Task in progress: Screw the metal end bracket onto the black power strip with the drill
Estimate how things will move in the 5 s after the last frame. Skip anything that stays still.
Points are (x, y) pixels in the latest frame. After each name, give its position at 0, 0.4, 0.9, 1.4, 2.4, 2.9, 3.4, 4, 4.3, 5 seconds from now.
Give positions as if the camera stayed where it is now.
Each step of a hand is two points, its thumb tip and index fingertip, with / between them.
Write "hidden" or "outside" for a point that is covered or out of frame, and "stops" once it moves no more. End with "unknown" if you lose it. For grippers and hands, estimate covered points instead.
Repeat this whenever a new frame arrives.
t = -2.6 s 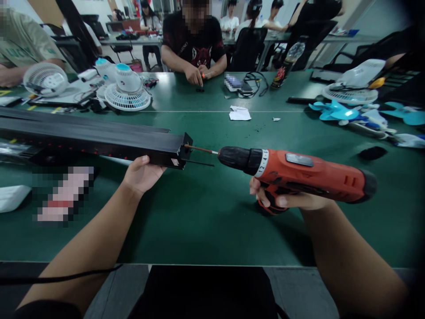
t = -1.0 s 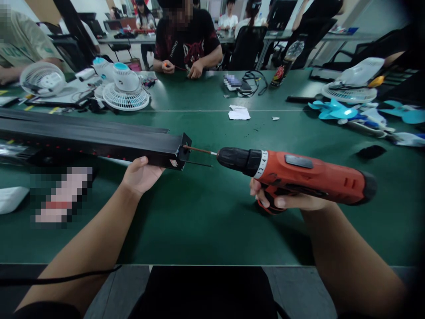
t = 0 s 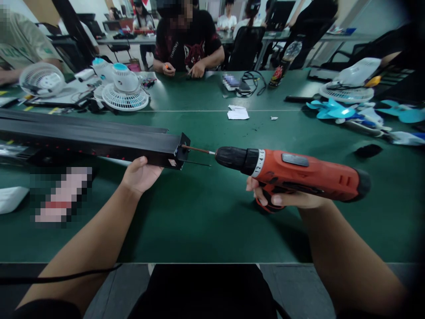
left hand: (148, 154)/(154, 137) (146, 153)/(153, 136) (147, 153)/(154, 141) (146, 154)/(150, 146) (148, 155)/(147, 158) (147, 156)/(146, 161) (147, 157)/(144, 162) (147, 155)/(144, 162) (147, 155)/(146, 159) (147, 155)/(146, 158)

